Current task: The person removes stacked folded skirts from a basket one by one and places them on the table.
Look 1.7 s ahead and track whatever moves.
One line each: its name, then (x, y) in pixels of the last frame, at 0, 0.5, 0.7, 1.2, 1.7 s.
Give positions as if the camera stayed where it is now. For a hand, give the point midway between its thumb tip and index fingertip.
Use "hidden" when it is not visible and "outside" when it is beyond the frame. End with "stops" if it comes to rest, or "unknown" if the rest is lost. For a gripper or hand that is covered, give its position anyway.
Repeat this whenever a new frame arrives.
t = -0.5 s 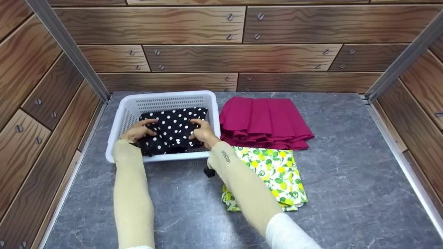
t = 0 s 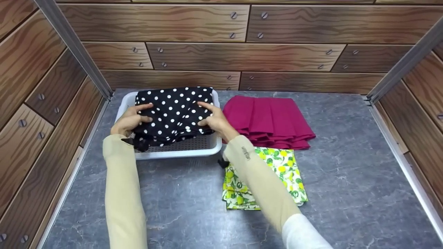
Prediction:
black polka dot folded skirt: (174, 116) (193, 112) (206, 111) (240, 116) hidden
left hand: (162, 117) (173, 113) (184, 113) (216, 117) unknown
right hand: (206, 118) (230, 114) (242, 115) (275, 121) unknown

